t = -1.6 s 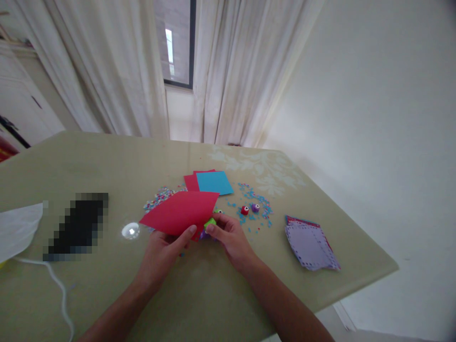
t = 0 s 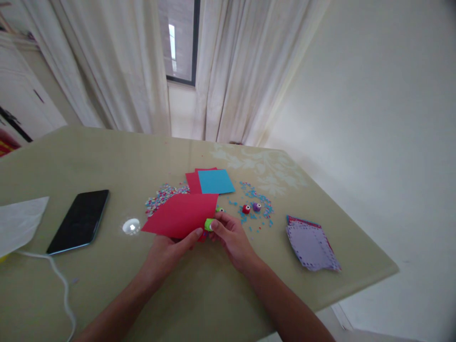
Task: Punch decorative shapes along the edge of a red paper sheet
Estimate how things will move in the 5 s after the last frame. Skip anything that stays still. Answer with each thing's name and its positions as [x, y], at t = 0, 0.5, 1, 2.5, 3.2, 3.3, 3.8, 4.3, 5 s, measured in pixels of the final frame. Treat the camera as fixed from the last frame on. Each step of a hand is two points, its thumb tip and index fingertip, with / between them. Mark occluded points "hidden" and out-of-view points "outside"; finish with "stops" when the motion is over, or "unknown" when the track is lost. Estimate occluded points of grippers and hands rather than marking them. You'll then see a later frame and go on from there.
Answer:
red paper sheet: [182, 215] [180, 216] [181, 217] [179, 201] [174, 202] [175, 202] [175, 205] [177, 205] [184, 205]
green craft punch: [210, 224] [209, 223] [209, 226] hidden [239, 208] stops
green craft punch: [221, 210] [221, 210] [221, 210] [221, 210] [217, 217] [213, 220] stops
left hand: [202, 229]/[195, 234] [200, 228]/[193, 241] [200, 228]/[194, 240] [195, 220]/[185, 233] [194, 222]/[190, 237] [196, 223]/[191, 237] [194, 223]/[190, 235] [195, 224]/[190, 235] [199, 229]/[194, 239]
right hand: [210, 222]/[208, 222] [208, 225]/[207, 219] [204, 231]/[207, 224] [227, 214]/[218, 209] [216, 219]/[216, 207] [211, 225]/[210, 212] [207, 230]/[210, 215] [207, 234]/[210, 215] [211, 223]/[211, 212]

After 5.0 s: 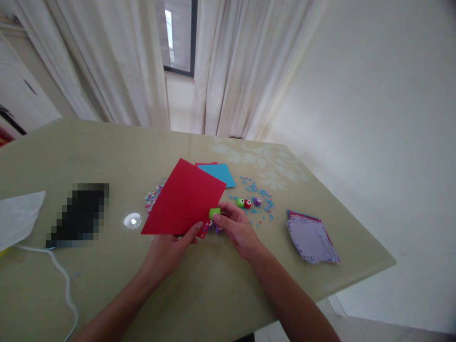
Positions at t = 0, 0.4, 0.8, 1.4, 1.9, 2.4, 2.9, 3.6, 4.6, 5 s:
red paper sheet: [185, 199] [182, 199] [183, 200] [178, 198] [185, 192] [177, 192] [171, 206] [175, 194] [181, 198] [182, 198]
green craft punch: [214, 214] [212, 218] [212, 219] [213, 215] [251, 192] [250, 194] stops
purple craft punch: [225, 218] [225, 218] [225, 218] [225, 218] [225, 218] [225, 218] [226, 216] [222, 206] [212, 218] [211, 219]
left hand: [201, 223]/[195, 233] [201, 223]/[198, 230] [202, 223]/[199, 229] [199, 221]/[196, 231] [196, 218]/[191, 233] [195, 217]/[190, 230] [195, 219]/[185, 245] [197, 218]/[191, 236] [203, 223]/[196, 233] [203, 224]/[197, 233]
right hand: [213, 217]/[212, 206] [208, 222]/[207, 214] [206, 224]/[207, 215] [206, 224]/[208, 212] [252, 193]/[248, 187] [231, 209]/[229, 204] [225, 216]/[221, 214] [227, 203]/[221, 200] [210, 219]/[210, 214] [208, 219]/[206, 217]

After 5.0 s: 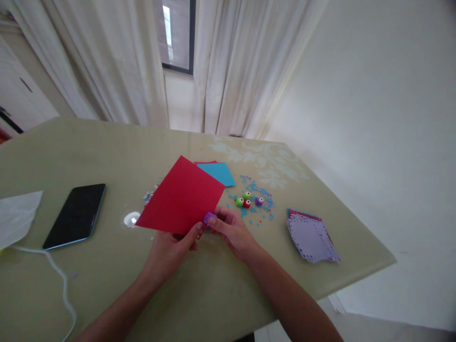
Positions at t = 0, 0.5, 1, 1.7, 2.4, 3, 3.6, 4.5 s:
red paper sheet: [181, 198] [180, 198] [168, 194] [163, 192] [174, 196] [180, 196] [177, 196] [183, 202]
purple craft punch: [209, 219] [209, 220] [260, 199] [254, 207] stops
purple craft punch: [230, 226] [230, 226] [230, 226] [232, 225] [214, 218] stops
left hand: [202, 224]/[196, 233] [203, 223]/[197, 232] [192, 218]/[186, 239] [188, 212]/[184, 237] [198, 221]/[190, 242] [199, 221]/[192, 238] [198, 219]/[192, 236] [203, 225]/[195, 244]
right hand: [207, 219]/[205, 216] [204, 223]/[205, 220] [256, 199]/[255, 193] [231, 233]/[226, 225] [212, 217]/[211, 214] [208, 222]/[212, 212] [207, 226]/[209, 213] [209, 216]/[205, 210]

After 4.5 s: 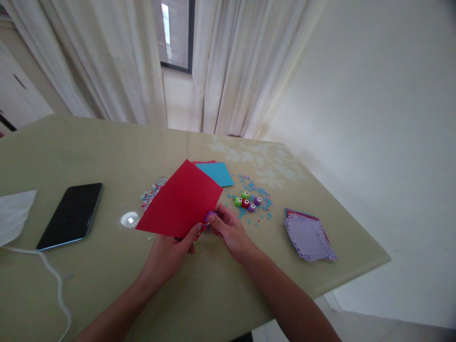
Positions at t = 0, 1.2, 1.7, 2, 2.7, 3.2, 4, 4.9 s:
red paper sheet: [181, 201] [171, 195] [167, 194] [167, 194] [179, 198] [185, 203] [188, 203] [172, 196]
purple craft punch: [211, 219] [237, 211] [238, 210] [238, 210] [238, 210] [238, 210] [238, 210] hidden
purple craft punch: [217, 227] [217, 227] [219, 226] [223, 218] [213, 215] [214, 213] [214, 215] [228, 205]
left hand: [202, 225]/[193, 244] [187, 211]/[181, 241] [183, 211]/[182, 235] [183, 212]/[182, 234] [196, 218]/[186, 243] [196, 223]/[187, 246] [200, 224]/[192, 245] [189, 212]/[183, 243]
right hand: [207, 216]/[204, 210] [227, 211]/[229, 211] [220, 231]/[215, 225] [219, 224]/[217, 212] [209, 223]/[214, 210] [213, 216]/[213, 206] [210, 216]/[207, 205] [227, 209]/[222, 204]

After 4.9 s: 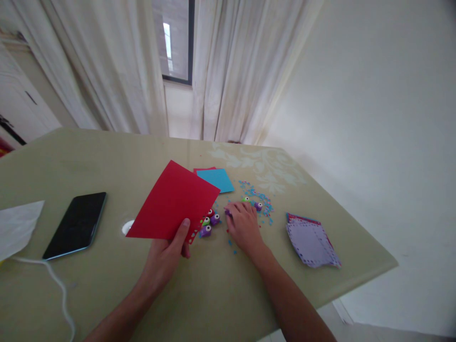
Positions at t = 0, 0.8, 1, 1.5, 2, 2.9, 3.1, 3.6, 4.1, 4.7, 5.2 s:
red paper sheet: [174, 203] [177, 205] [180, 206] [182, 207] [187, 209] [187, 212] [179, 207] [168, 202] [170, 204] [177, 205] [187, 211]
purple craft punch: hidden [220, 213] [218, 219] [219, 218] [219, 216] [216, 216] [227, 207] [225, 211] hidden hidden hidden
red craft punch: [211, 213] [211, 213] [211, 213] [211, 213] [211, 213] [211, 213] [211, 213] [211, 213] [221, 211] stops
left hand: [190, 219]/[185, 250] [193, 221]/[185, 251] [193, 222]/[188, 247] [193, 224]/[189, 249] [200, 228]/[193, 252] [198, 227]/[190, 255] [194, 222]/[189, 250] [185, 217]/[182, 246] [188, 220]/[182, 247] [193, 221]/[187, 242] [195, 224]/[187, 247]
right hand: [227, 215]/[223, 210] [220, 215]/[218, 211] [217, 217]/[216, 217] [217, 217]/[216, 217] [216, 216]/[216, 210] [214, 218]/[212, 210] [224, 209]/[226, 202] [224, 215]/[219, 207] [216, 212]/[217, 204] [221, 211]/[219, 200] [219, 214]/[218, 209]

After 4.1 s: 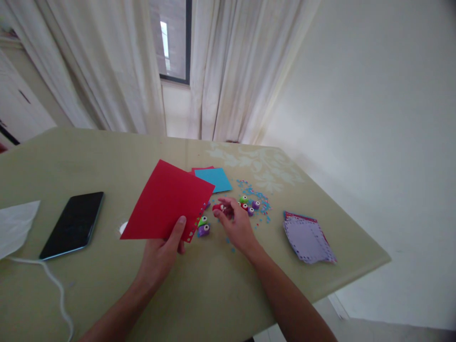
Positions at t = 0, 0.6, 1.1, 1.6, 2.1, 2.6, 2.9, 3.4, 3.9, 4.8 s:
red paper sheet: [168, 202] [176, 204] [185, 210] [190, 211] [188, 210] [175, 204] [172, 203] [172, 203] [182, 208] [184, 208]
red craft punch: [219, 209] [218, 210] [218, 210] [220, 209] [217, 212] [218, 218] [220, 215] [225, 213] hidden hidden
purple craft punch: [204, 230] [204, 230] [204, 230] [204, 230] [204, 230] [204, 230] [204, 230] [210, 232] [222, 209] [222, 210]
left hand: [187, 218]/[181, 245] [192, 220]/[186, 240] [193, 222]/[185, 245] [197, 225]/[189, 241] [196, 225]/[186, 245] [187, 219]/[180, 245] [185, 217]/[178, 244] [185, 218]/[178, 245] [191, 223]/[181, 251] [192, 222]/[184, 246]
right hand: [215, 210]/[215, 203] [219, 209]/[217, 198] [217, 213]/[216, 207] [217, 211]/[215, 212] [215, 214]/[213, 214] [217, 224]/[212, 217] [217, 219]/[213, 216] [207, 242]/[203, 232] [221, 212]/[219, 204] [219, 214]/[220, 205]

